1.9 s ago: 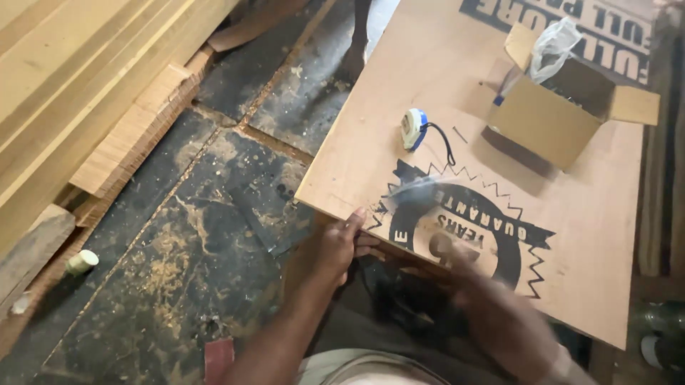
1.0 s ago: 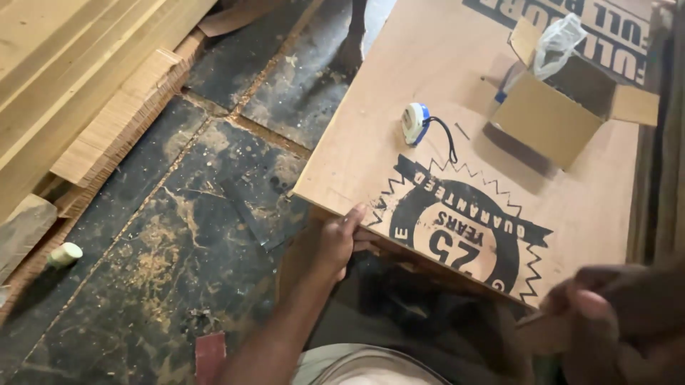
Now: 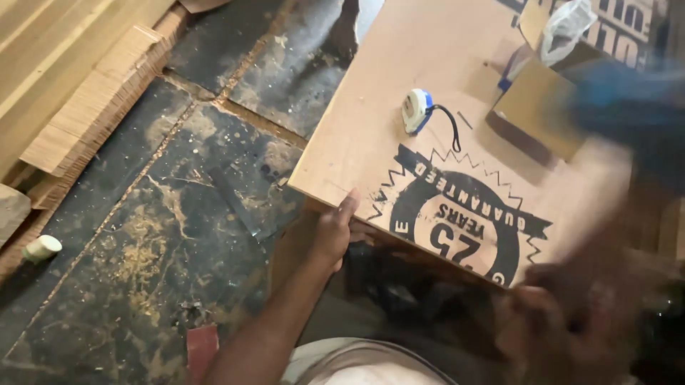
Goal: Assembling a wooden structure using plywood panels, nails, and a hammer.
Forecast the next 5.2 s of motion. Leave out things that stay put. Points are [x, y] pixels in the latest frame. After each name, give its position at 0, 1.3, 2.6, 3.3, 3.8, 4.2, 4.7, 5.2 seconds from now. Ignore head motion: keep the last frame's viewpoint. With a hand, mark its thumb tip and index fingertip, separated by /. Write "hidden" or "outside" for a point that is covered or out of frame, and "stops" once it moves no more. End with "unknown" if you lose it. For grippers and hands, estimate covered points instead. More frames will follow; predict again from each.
blue-headed hammer with wooden handle: [610, 182] [501, 204] [526, 193] [580, 169] [589, 158] [575, 136] [568, 137] [563, 143]
left hand: [354, 201]/[364, 203] [348, 206]/[355, 223] [480, 184]/[448, 177] [504, 137]/[469, 156] [508, 130]/[476, 143] [489, 125]/[462, 138] [490, 133]/[467, 154] [486, 140]/[465, 159]
right hand: [465, 294]/[479, 247] [540, 255]/[547, 216] [553, 250]/[542, 221] outside outside outside outside outside

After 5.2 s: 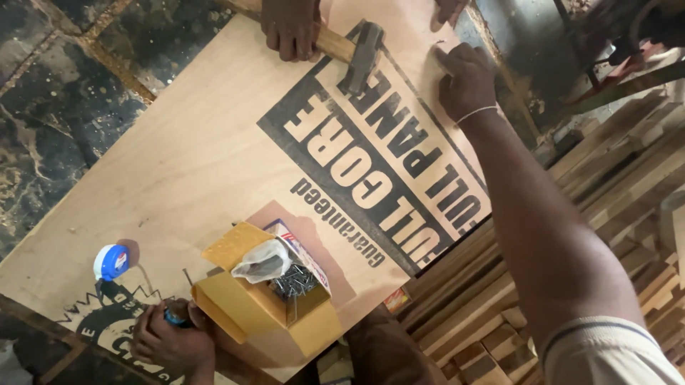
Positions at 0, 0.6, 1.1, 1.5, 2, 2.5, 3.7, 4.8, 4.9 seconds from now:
blue-headed hammer with wooden handle: [214, 348] [190, 375] [197, 343] [219, 291] stops
open cardboard box of nails: [270, 287] [270, 287] [282, 275] [313, 236] [325, 226] [274, 259] stops
steel nail: hidden hidden hidden hidden hidden [291, 287] hidden [134, 349] [140, 349]
left hand: [189, 300]/[163, 308] [185, 317]/[146, 319] [224, 343]/[195, 337] [238, 309]/[204, 298] outside/[200, 378] outside outside [131, 357]/[137, 351] [133, 355]/[138, 349]
right hand: [452, 74]/[435, 52] [288, 297]/[275, 294] [278, 269]/[272, 252] [306, 238]/[309, 225] [325, 228]/[323, 214] [304, 304]/[294, 282] [265, 355]/[263, 351] [233, 284]/[225, 255] [234, 280]/[228, 245]

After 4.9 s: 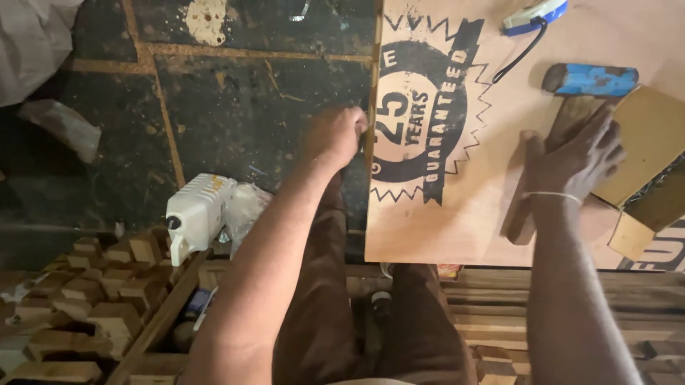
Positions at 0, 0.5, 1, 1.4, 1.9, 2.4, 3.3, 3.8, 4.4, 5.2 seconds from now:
blue-headed hammer with wooden handle: [565, 123] [579, 109] [544, 187] [455, 221] [456, 214] [421, 163] [460, 205] [465, 203] [475, 198] [434, 164]
steel nail: [366, 123] [369, 122] [374, 124] [378, 126] [383, 128] [380, 128] [368, 129] [397, 122] [401, 122] hidden
left hand: [357, 122]/[360, 122] [367, 126]/[364, 124] [368, 124]/[361, 120] [362, 124]/[360, 119] [371, 128]/[369, 127] [372, 133]/[370, 128] [368, 130]/[363, 127] [395, 122]/[390, 119] [398, 123]/[396, 121] [392, 139]/[394, 129]
right hand: [527, 142]/[613, 107] [566, 133]/[590, 137] [515, 207]/[516, 188] [435, 232]/[444, 222] [436, 225]/[448, 220] [421, 178]/[432, 165] [457, 209]/[449, 204] [459, 207]/[450, 200] [461, 206]/[459, 203] [436, 204]/[454, 181]

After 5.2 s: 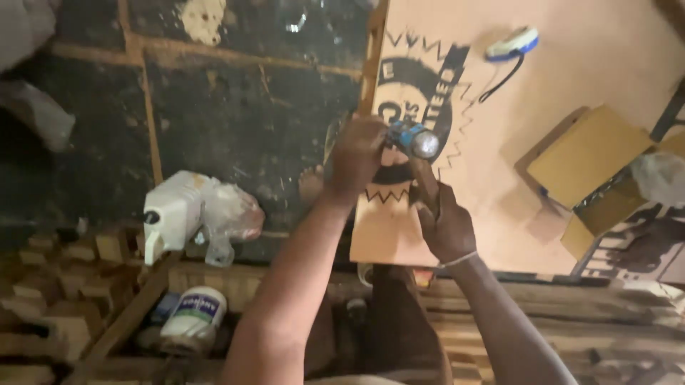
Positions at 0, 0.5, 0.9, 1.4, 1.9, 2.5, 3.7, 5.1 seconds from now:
blue-headed hammer with wooden handle: [422, 169] [452, 193] [530, 257] [555, 281] [532, 293] [413, 176] [448, 212] [482, 213]
open cardboard box of nails: [599, 173] [599, 173] [599, 173] [599, 173] [599, 173] [599, 173] [599, 173] [583, 186]
left hand: [385, 144]/[389, 135] [369, 134]/[368, 122] [371, 134]/[366, 119] [370, 138]/[365, 126] [368, 137]/[365, 122] [371, 139]/[364, 126] [365, 129]/[350, 118] [584, 10]/outside
right hand: [421, 207]/[437, 186] [432, 213]/[435, 197] [439, 228]/[439, 228] [444, 230]/[455, 219] [439, 225]/[439, 222] [411, 211]/[421, 203] [459, 231]/[464, 229] [582, 220]/[583, 219]

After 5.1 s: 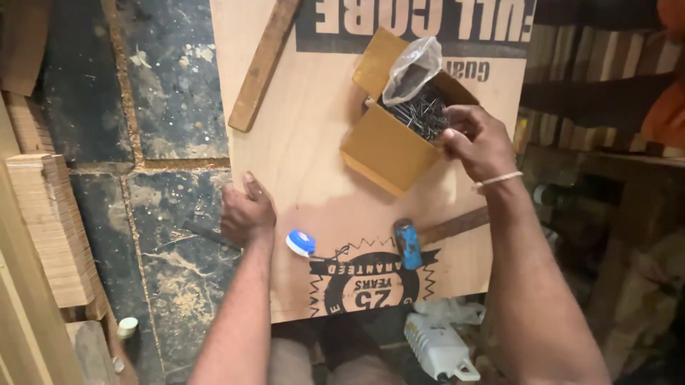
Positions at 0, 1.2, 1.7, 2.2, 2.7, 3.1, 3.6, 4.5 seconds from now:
blue-headed hammer with wooden handle: [441, 232] [441, 232] [441, 232] [438, 237] [414, 275] [335, 327] [292, 295] [316, 289]
open cardboard box of nails: [409, 123] [408, 144] stops
steel nail: hidden hidden [238, 232] [240, 240] [237, 237] [230, 235] [241, 241] [256, 227]
left hand: [252, 174]/[240, 194] [208, 270]/[213, 267] [233, 235]/[236, 230] [239, 244]/[240, 238] [234, 243]/[235, 238] [225, 242]/[223, 239] [222, 245]/[222, 241] [244, 236]/[243, 229]
right hand: [448, 133]/[447, 124] [266, 284]/[278, 263] [356, 228]/[371, 209] [425, 269]/[431, 241] [404, 275]/[410, 264] [324, 345]/[334, 342] [276, 303]/[292, 289] [308, 299]/[310, 291]

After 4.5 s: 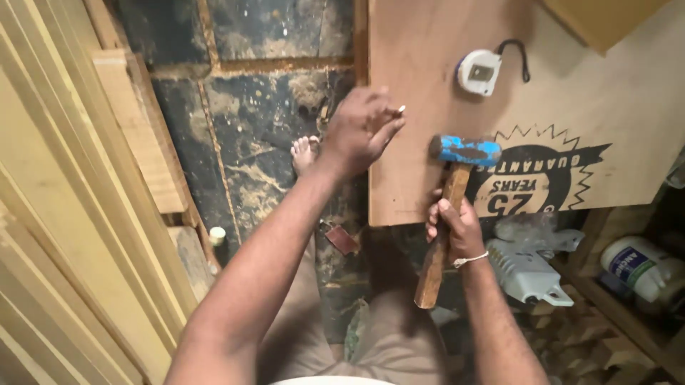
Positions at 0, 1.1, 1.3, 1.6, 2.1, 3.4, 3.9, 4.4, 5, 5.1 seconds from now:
blue-headed hammer with wooden handle: [455, 190] [446, 166] [454, 165] [449, 163] [445, 166] [440, 188] [424, 182] [427, 157] [496, 155] [663, 286]
steel nail: [399, 110] [396, 124] [397, 125] [393, 132] [394, 157] stops
left hand: [394, 118]/[392, 108] [395, 119]/[395, 111] [395, 120]/[394, 114] [394, 129]/[392, 116] [377, 140]/[370, 130] [383, 145]/[375, 135] [382, 145]/[375, 134] [383, 144]/[375, 130] [379, 144]/[359, 118] [381, 146]/[361, 122]
right hand: [443, 202]/[439, 195] [448, 204]/[476, 164] [445, 208]/[471, 168] [448, 212]/[473, 169] [445, 218]/[469, 173] [455, 220]/[463, 207] [440, 223]/[458, 191] [438, 209]/[455, 176] [445, 205]/[470, 176] [446, 212]/[465, 190]

